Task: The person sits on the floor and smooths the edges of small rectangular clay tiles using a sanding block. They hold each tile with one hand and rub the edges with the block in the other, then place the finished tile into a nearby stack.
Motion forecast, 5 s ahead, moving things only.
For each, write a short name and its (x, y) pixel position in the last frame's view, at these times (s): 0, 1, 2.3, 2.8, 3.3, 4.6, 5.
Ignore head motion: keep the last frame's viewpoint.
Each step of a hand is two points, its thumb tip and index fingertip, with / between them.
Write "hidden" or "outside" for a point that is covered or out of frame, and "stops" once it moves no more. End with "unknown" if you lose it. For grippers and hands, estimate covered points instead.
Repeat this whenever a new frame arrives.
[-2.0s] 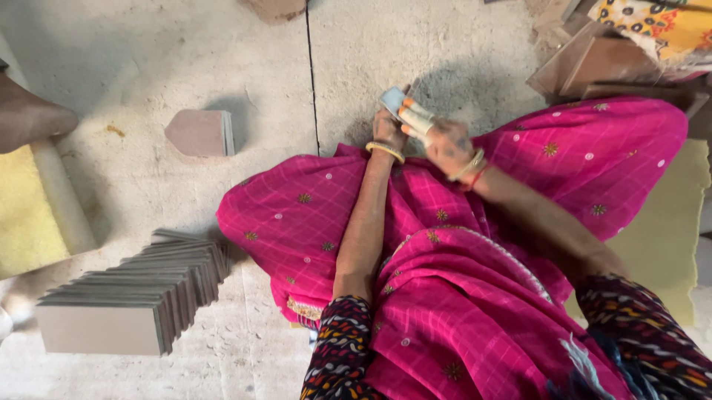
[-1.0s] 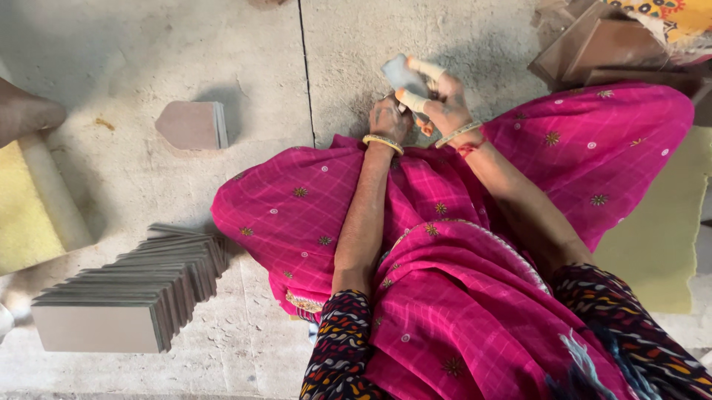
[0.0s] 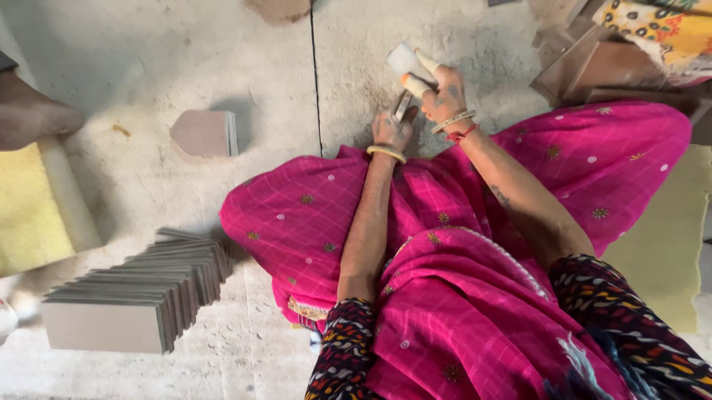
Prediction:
pale gray sanding block: (412, 69) (417, 86) (415, 82) (414, 69) (413, 94) (417, 56) (413, 62)
small clay tile: (403, 106) (416, 120) (414, 119) (410, 112) hidden (413, 111) (412, 113)
left hand: (414, 110)/(409, 96) (429, 116)/(423, 104) (426, 121)/(419, 96) (420, 115)/(417, 101) (434, 117)/(429, 112) (416, 119)/(419, 102) (419, 121)/(419, 96)
right hand: (421, 89)/(416, 56) (423, 104)/(430, 86) (417, 93)/(426, 70) (414, 81)/(426, 53) (423, 115)/(434, 97) (421, 66)/(432, 59) (406, 73)/(427, 63)

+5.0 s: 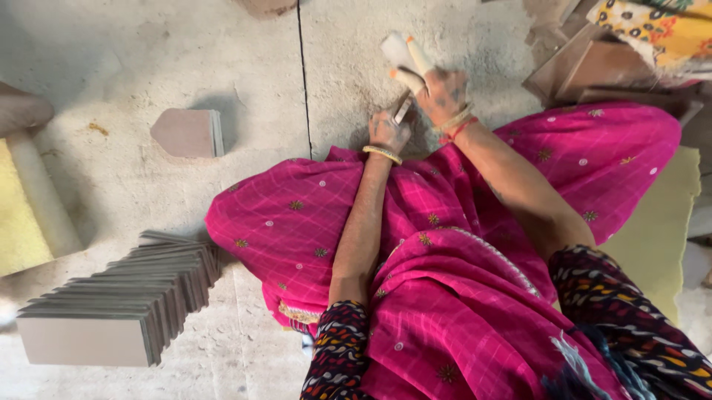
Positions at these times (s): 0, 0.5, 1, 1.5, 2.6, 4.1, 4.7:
pale gray sanding block: (404, 59) (411, 52) (436, 57) (432, 65) (430, 50) (442, 57) (423, 67)
small clay tile: (403, 109) (403, 106) (409, 101) stops
left hand: (410, 117)/(410, 92) (411, 112)/(412, 84) (415, 110)/(409, 102) (419, 104)/(419, 89) (421, 106)/(417, 85) (420, 102)/(422, 85) (426, 103)/(425, 89)
right hand: (398, 70)/(418, 60) (415, 73)/(422, 53) (431, 66)/(434, 44) (426, 73)/(439, 52) (431, 60)/(436, 42) (440, 71)/(445, 49) (420, 74)/(430, 51)

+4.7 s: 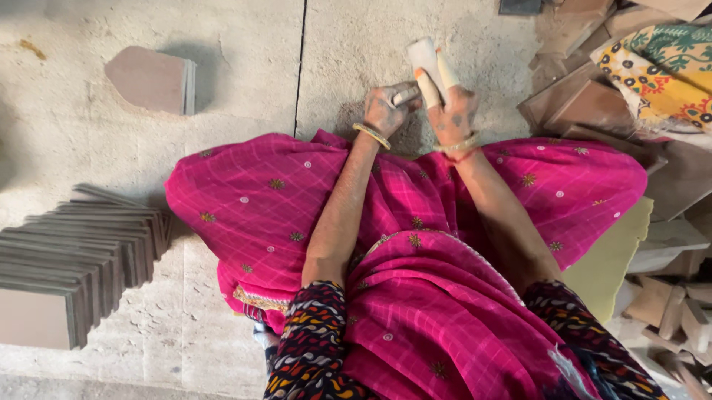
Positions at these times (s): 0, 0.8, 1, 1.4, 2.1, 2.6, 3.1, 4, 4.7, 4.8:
pale gray sanding block: (427, 67) (444, 67) (430, 76) (425, 67) (424, 79) (439, 67) (453, 77) (441, 60) (420, 81) (427, 69)
right hand: (423, 73)/(438, 51) (449, 81)/(451, 60) (426, 83)/(438, 63) (421, 79)/(434, 61) (421, 85)/(439, 65) (433, 77)/(448, 60) (448, 79)/(460, 63) (437, 70)/(446, 61) (423, 94)/(438, 80) (428, 92)/(439, 87)

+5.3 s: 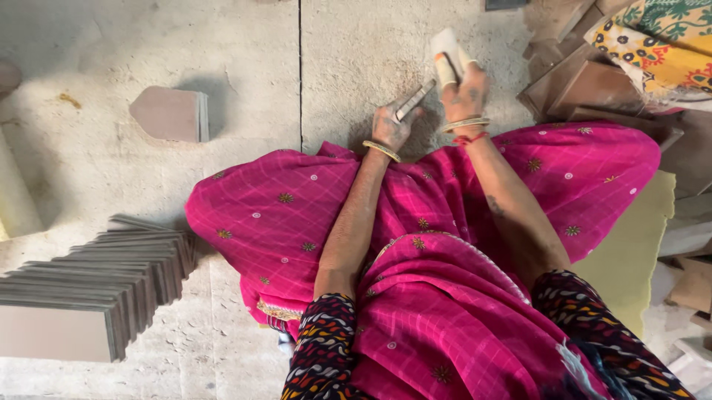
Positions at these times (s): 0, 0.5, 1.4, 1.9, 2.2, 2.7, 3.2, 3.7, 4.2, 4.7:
pale gray sanding block: (448, 57) (415, 77) (427, 59) (441, 61) (431, 61) (438, 68) (439, 70) (409, 90) (427, 88) (420, 80)
small clay tile: (414, 101) (405, 116) (423, 107) (422, 109) (419, 111) (419, 111) (421, 117) (407, 129) (412, 124) (417, 125)
left hand: (421, 108)/(419, 87) (421, 129)/(413, 94) (421, 126)/(422, 93) (417, 130)/(422, 90) (414, 131)/(421, 91) (415, 125)/(425, 90) (418, 140)/(425, 96) (414, 144)/(419, 110) (415, 145)/(423, 102) (423, 138)/(425, 104)
right hand: (444, 59)/(456, 49) (414, 91)/(421, 73) (433, 77)/(437, 59) (439, 72)/(438, 51) (433, 76)/(436, 56) (433, 75)/(440, 59) (437, 77)/(444, 60) (415, 99)/(427, 97) (435, 94)/(442, 80) (424, 91)/(435, 80)

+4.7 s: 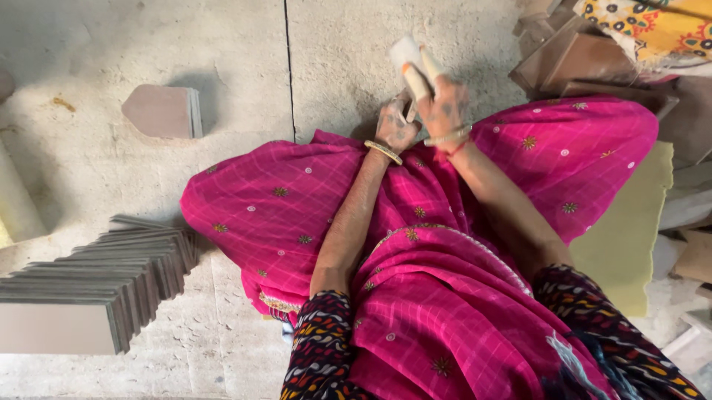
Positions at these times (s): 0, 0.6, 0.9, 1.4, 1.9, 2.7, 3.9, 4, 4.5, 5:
small clay tile: (411, 111) (408, 104) (410, 100) (409, 104) (408, 99) (413, 99) (402, 107) (404, 105) (400, 106) (381, 99)
left hand: (418, 124)/(417, 90) (413, 118)/(412, 76) (417, 114)/(413, 78) (416, 109)/(413, 66) (414, 112)/(413, 71) (408, 109)/(418, 65) (414, 110)/(413, 94) (408, 111)/(416, 90) (410, 116)/(415, 102) (386, 109)/(394, 97)
right hand: (415, 76)/(426, 64) (423, 69)/(422, 47) (417, 66)/(419, 55) (421, 68)/(418, 51) (418, 58)/(412, 47) (426, 59)/(428, 50) (421, 83)/(427, 75) (429, 89)/(434, 79) (428, 87)/(431, 73) (399, 83)/(415, 69)

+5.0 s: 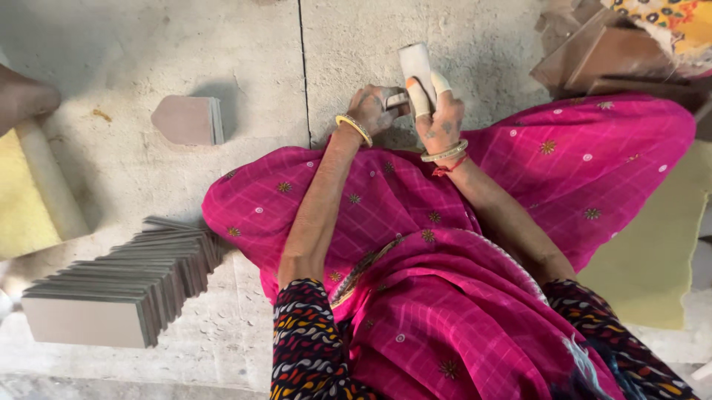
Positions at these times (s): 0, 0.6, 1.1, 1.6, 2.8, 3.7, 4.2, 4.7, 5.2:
pale gray sanding block: (417, 74) (419, 65) (421, 79) (414, 64) (418, 72) (421, 95) (432, 92) (427, 66) (439, 78)
right hand: (414, 86)/(430, 71) (420, 86)/(428, 67) (421, 88)/(427, 70) (414, 87)/(419, 73) (416, 89)/(420, 79) (422, 107)/(428, 90) (432, 106)/(432, 90) (433, 97)/(435, 76) (437, 83)/(442, 79)

